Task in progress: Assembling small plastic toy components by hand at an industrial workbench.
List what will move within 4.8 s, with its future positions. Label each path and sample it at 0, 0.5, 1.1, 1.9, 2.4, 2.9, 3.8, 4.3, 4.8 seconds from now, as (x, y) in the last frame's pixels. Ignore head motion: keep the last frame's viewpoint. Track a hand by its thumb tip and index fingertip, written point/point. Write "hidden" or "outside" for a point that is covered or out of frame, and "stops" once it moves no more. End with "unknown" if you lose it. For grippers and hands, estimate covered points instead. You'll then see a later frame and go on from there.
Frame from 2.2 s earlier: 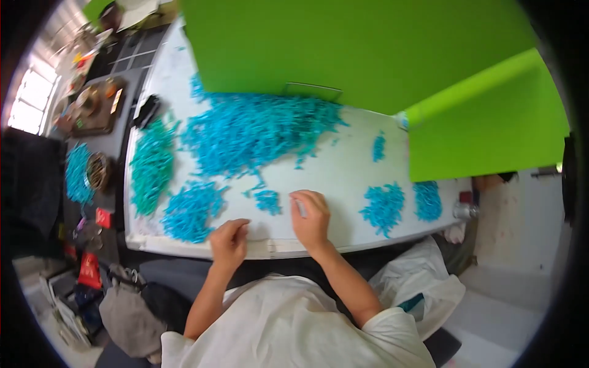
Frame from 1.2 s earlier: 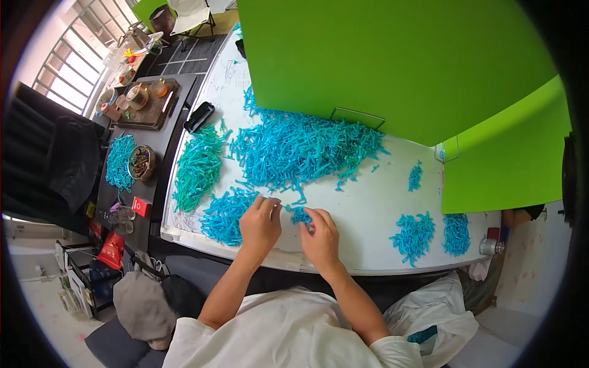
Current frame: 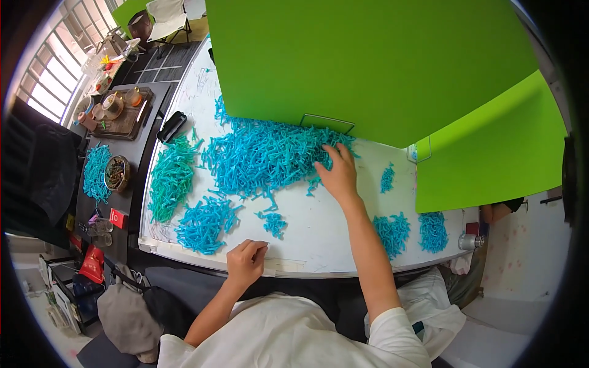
handful of teal-green plastic parts: hidden hidden hidden hidden (301, 250) (301, 250) (299, 250) (332, 259) (343, 261)
clump of blue and green plastic parts: (327, 163) (319, 194) (318, 212) stops
left hand: (263, 248)/(265, 246) (263, 248)/(265, 246) (263, 248)/(264, 246) (263, 247)/(264, 245) (263, 248)/(265, 246) (263, 248)/(264, 245) (263, 248)/(264, 245) (283, 251)/(286, 247) (305, 266)/(307, 261)
right hand: (321, 162)/(328, 149) (317, 206)/(321, 190) (321, 248)/(321, 244) (313, 243)/(314, 236) (325, 244)/(325, 232) (330, 239)/(332, 230) (296, 257)/(305, 249) (333, 248)/(331, 256) (350, 251)/(338, 242)

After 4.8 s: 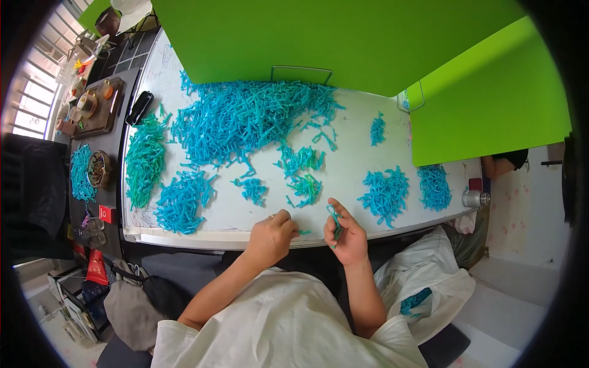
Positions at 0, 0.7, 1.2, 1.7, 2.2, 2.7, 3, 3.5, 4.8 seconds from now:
handful of teal-green plastic parts: (336, 226) (324, 231) (313, 241) (314, 242) (318, 242) stops
left hand: (295, 234)/(297, 229) (279, 201)/(283, 196) (276, 229)/(280, 227) (300, 246)/(299, 241) (305, 235)/(311, 231) (301, 212)/(294, 213) (309, 230)/(309, 225) (299, 199)/(311, 194) (293, 195)/(295, 193)
right hand: (344, 214)/(330, 205) (330, 213)/(316, 217) (313, 226)/(302, 225) (321, 227)/(309, 226) (327, 225)/(314, 224) (332, 225)/(322, 227) (328, 220)/(315, 222) (330, 222)/(320, 225) (321, 222)/(314, 229)

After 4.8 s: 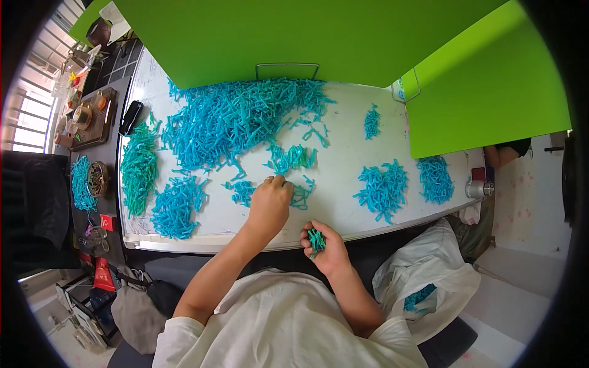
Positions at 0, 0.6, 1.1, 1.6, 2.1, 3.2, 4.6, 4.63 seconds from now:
handful of teal-green plastic parts: (316, 241) (305, 246) (328, 234) (329, 237) (328, 237) (310, 236) (316, 231) (316, 232)
left hand: (286, 195)/(288, 193) (291, 253)/(297, 247) (274, 223)/(267, 218) (282, 212)/(278, 210) (296, 193)/(296, 184) (303, 223)/(299, 222) (286, 185)/(290, 180) (287, 185)/(290, 180)
right hand: (316, 221)/(309, 228) (302, 225)/(292, 231) (331, 214)/(324, 223) (332, 217)/(323, 226) (332, 217)/(323, 225) (315, 209)/(301, 215) (322, 211)/(308, 213) (322, 211)/(308, 213)

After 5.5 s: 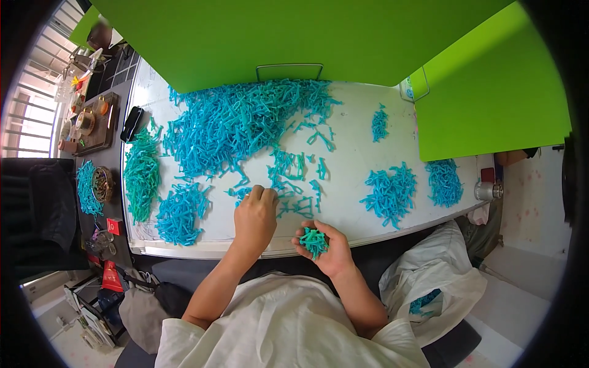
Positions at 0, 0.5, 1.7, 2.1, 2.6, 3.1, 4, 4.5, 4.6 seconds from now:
handful of teal-green plastic parts: (314, 242) (318, 236) (322, 235) (330, 237) (327, 234) (321, 234) stops
left hand: (276, 201)/(274, 200) (309, 211)/(310, 206) (303, 192)/(295, 189) (316, 192)/(313, 188) (312, 224)/(314, 221) (287, 167)/(288, 160) (293, 173)/(292, 172) (301, 161)/(305, 158) (299, 157)/(304, 155)
right hand: (319, 222)/(305, 225) (328, 214)/(311, 217) (329, 214)/(313, 217) (338, 216)/(323, 218) (335, 216)/(320, 212) (329, 217)/(315, 215) (330, 215)/(314, 213) unknown

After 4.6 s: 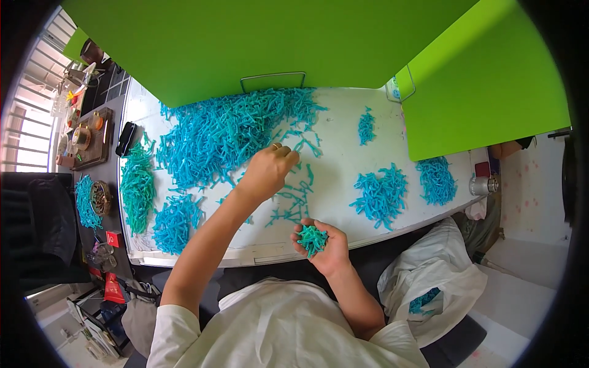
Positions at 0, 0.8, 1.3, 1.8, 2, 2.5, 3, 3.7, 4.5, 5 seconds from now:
handful of teal-green plastic parts: (312, 240) (311, 244) (311, 245) (297, 252) (309, 251) (330, 246) (326, 246) (319, 247) (314, 245) (313, 245)
single teal plastic part: hidden hidden hidden hidden hidden hidden (231, 183) (246, 208) (266, 238) (276, 244)
left hand: (287, 165)/(292, 162) (287, 173)/(287, 167) (293, 193)/(290, 186) (273, 246)/(271, 240) (266, 222)/(262, 220) (280, 250)/(277, 250) (268, 231)/(265, 230) (246, 183)/(242, 181) (260, 242)/(260, 236) (270, 247)/(268, 243)
right hand: (319, 223)/(304, 221) (318, 227)/(303, 225) (316, 229)/(301, 228) (301, 233)/(287, 236) (314, 232)/(300, 234) (336, 227)/(322, 228) (329, 226)/(316, 230) (324, 226)/(308, 232) (320, 227)/(304, 227) (320, 230)/(303, 226)

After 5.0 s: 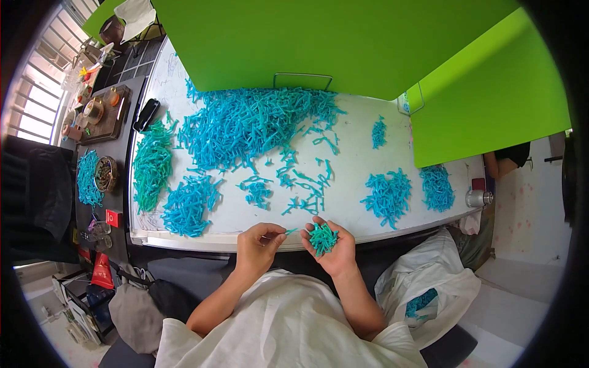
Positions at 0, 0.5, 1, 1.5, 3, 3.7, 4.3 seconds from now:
handful of teal-green plastic parts: (322, 238) (320, 237) (316, 236) (264, 207) (168, 117) stops
left hand: (284, 235)/(281, 231) (303, 249)/(304, 244) (282, 247)/(283, 244) (236, 250)/(235, 247) (176, 252)/(174, 249) (180, 252)/(178, 250) (182, 253)/(180, 251)
right hand: (331, 223)/(315, 219) (330, 221)/(314, 217) (325, 220)/(311, 216) (257, 187)/(247, 197) (156, 110)/(164, 106) (190, 144)/(191, 143) (192, 112)/(187, 112)

